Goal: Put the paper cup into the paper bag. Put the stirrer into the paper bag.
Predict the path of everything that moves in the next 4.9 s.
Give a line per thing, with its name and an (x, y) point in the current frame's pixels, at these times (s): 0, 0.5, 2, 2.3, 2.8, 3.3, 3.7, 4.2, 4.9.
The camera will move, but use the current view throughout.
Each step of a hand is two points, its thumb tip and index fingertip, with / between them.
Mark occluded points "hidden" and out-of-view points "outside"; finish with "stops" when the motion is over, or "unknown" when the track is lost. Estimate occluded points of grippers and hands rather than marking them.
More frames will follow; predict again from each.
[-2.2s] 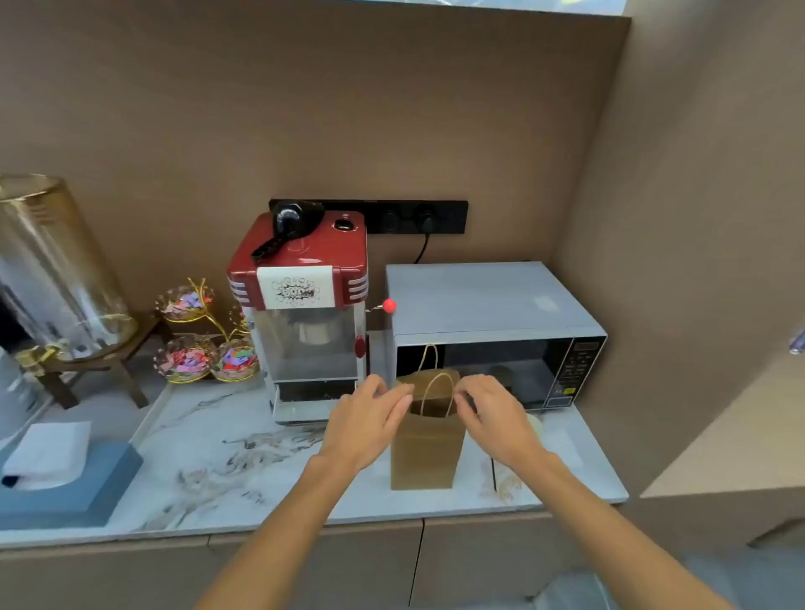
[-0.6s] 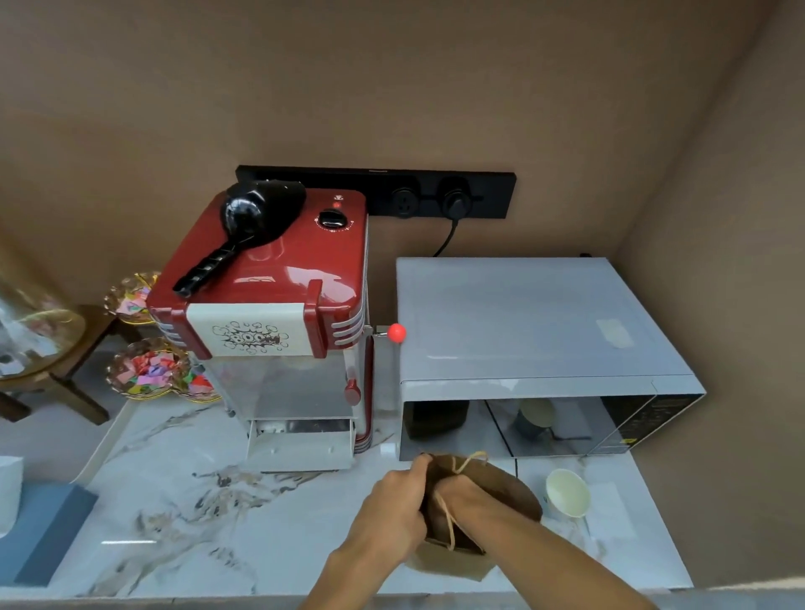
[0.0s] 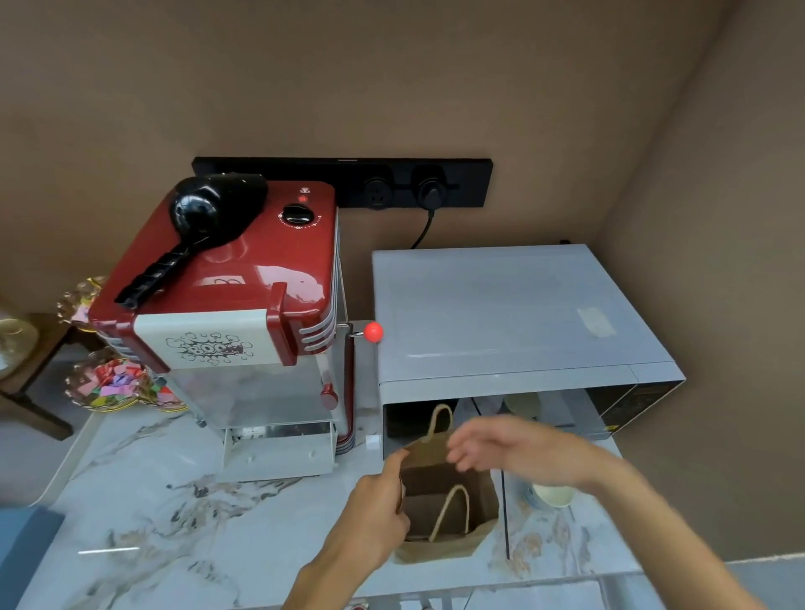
brown paper bag: (447, 503) (451, 493) (442, 504) (452, 477) (458, 481) (456, 479) (442, 494) (447, 479) (447, 478)
white paper cup: (552, 494) (542, 482) (427, 478) hidden hidden hidden (423, 492) stops
left hand: (402, 512)/(413, 445) (412, 506)/(417, 437) (403, 505)/(411, 426) (419, 500)/(417, 429) (413, 509)/(416, 437) (405, 497)/(412, 431) (403, 496)/(415, 433) (416, 490)/(414, 433) (411, 495)/(416, 441)
right hand: (470, 452)/(452, 454) (535, 515)/(547, 446) (442, 502)/(428, 467) (433, 490)/(425, 481) (434, 496)/(441, 487) (421, 490)/(417, 470) (433, 497)/(428, 485) (511, 449)/(507, 460) (508, 480)/(506, 488)

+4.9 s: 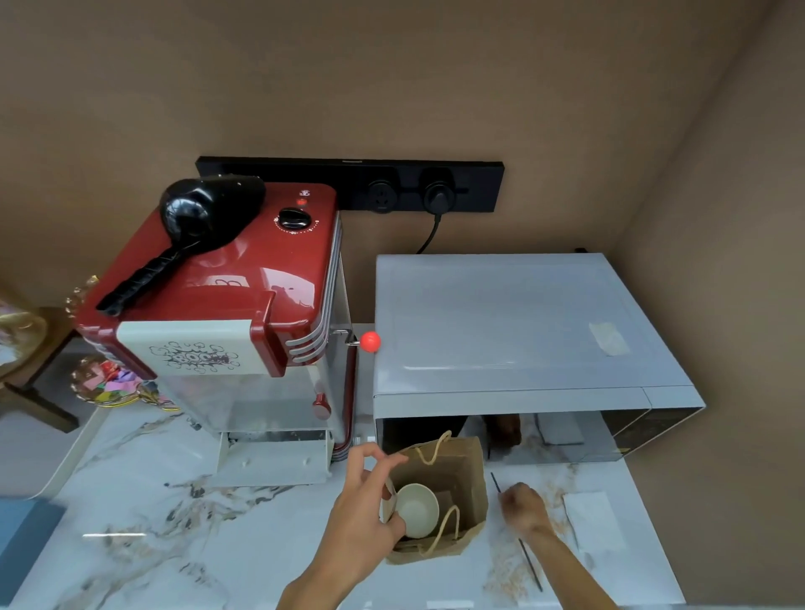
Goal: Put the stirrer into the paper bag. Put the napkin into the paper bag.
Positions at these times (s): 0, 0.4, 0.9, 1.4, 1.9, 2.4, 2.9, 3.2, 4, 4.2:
brown paper bag: (440, 499) (437, 501) (436, 515) (442, 510) (444, 512) (440, 513) (442, 512) (440, 511) (439, 522) (440, 524)
white napkin: (594, 521) (594, 521) (594, 521) (594, 521) (594, 521) (594, 521) (575, 530) (554, 521) (445, 478) (477, 523)
right hand: (509, 499)/(506, 507) (575, 447)/(563, 445) (448, 485)/(444, 497) (422, 536)/(428, 544) (411, 536)/(409, 529) (553, 463)/(541, 466) (581, 515)/(610, 526) (564, 518)/(571, 522) (453, 490)/(451, 502) (453, 490)/(451, 497)

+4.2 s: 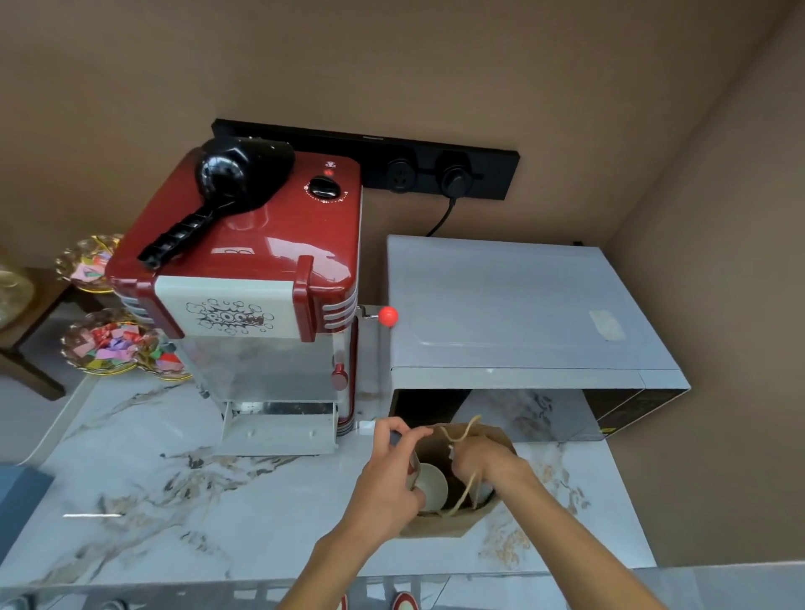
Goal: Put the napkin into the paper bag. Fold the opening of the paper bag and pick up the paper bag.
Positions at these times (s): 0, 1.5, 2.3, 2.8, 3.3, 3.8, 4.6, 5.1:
brown paper bag: (453, 488) (451, 482) (434, 486) (432, 496) (433, 486) (430, 501) (429, 523) (432, 521)
white napkin: (482, 491) (450, 486) hidden hidden hidden hidden hidden hidden
left hand: (416, 490)/(431, 431) (409, 535)/(405, 488) (410, 477)/(398, 448) (394, 478)/(406, 478) (396, 468)/(391, 448) (419, 504)/(419, 469) (416, 498)/(424, 489) (414, 503)/(431, 491)
right hand: (459, 461)/(456, 468) (490, 546)/(479, 494) (468, 485)/(486, 469) (473, 478)/(468, 480) (472, 485)/(482, 467) (454, 509)/(448, 474) (438, 496)/(430, 499) (445, 506)/(434, 499)

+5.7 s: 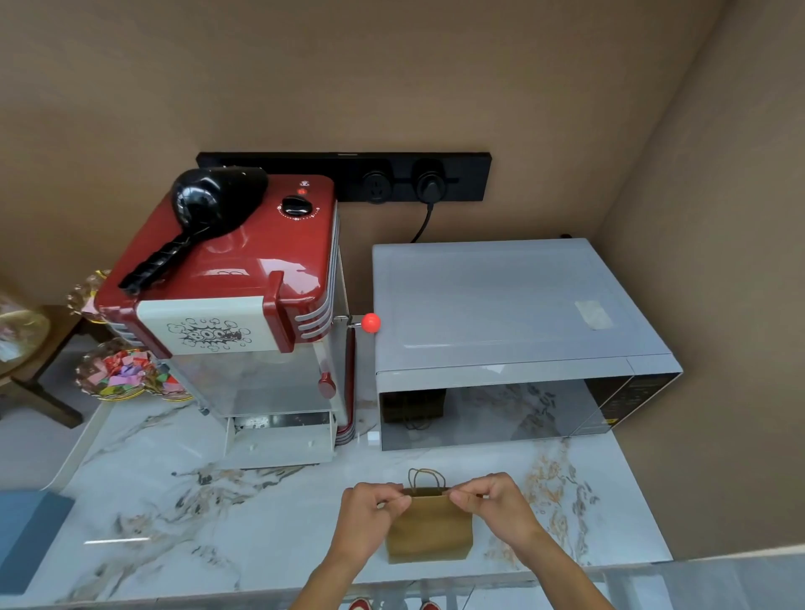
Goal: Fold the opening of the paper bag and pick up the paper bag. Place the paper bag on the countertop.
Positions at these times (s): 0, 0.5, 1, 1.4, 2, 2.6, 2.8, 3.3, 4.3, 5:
brown paper bag: (429, 524) (432, 532) (436, 529) (435, 526) (438, 525) (479, 504) (532, 518) outside outside outside
left hand: (406, 503)/(412, 512) (422, 497)/(424, 502) (419, 497)/(424, 499) (410, 519)/(418, 503) (407, 508)/(413, 509) (456, 430)/(420, 446) (518, 440)/(481, 453) outside outside outside
right hand: (451, 500)/(447, 500) (421, 501)/(418, 503) (431, 512)/(445, 513) (465, 515)/(461, 509) (462, 506)/(472, 527) (534, 460)/(556, 508) (610, 496)/(610, 547) outside outside outside

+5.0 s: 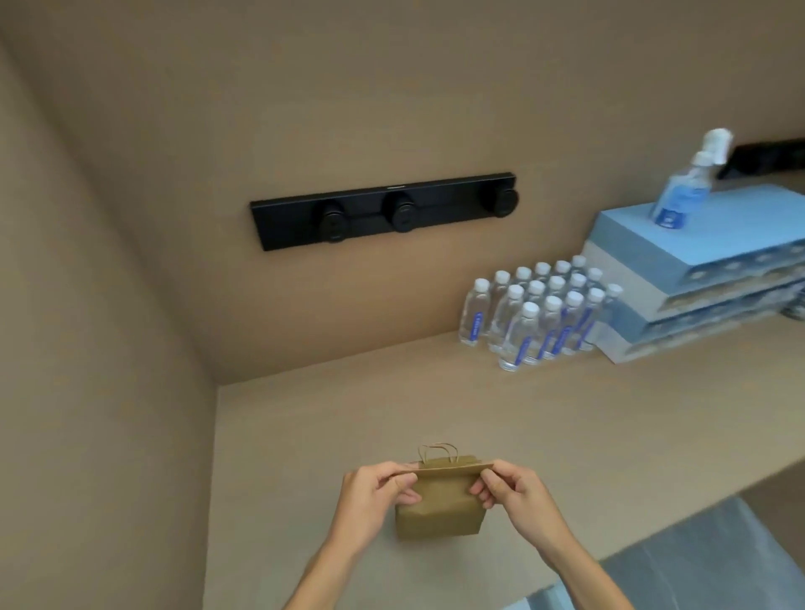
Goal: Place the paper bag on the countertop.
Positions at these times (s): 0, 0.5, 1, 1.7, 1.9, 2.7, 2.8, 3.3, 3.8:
brown paper bag: (439, 499) (452, 481) (455, 482) (450, 489) (448, 489) (450, 491) stops
left hand: (406, 480)/(419, 477) (424, 496)/(436, 482) (443, 474)/(443, 464) (443, 482)/(435, 484) (447, 512)/(435, 509) (424, 498)/(424, 492) (420, 497)/(424, 484) (444, 480)/(439, 467) (444, 474)/(439, 468)
right hand: (489, 478)/(474, 490) (480, 474)/(469, 465) (473, 462)/(455, 461) (456, 489)/(472, 496) (456, 489)/(475, 493) (474, 474)/(494, 478) (472, 473)/(493, 479) (465, 470)/(449, 469) (473, 461)/(448, 458)

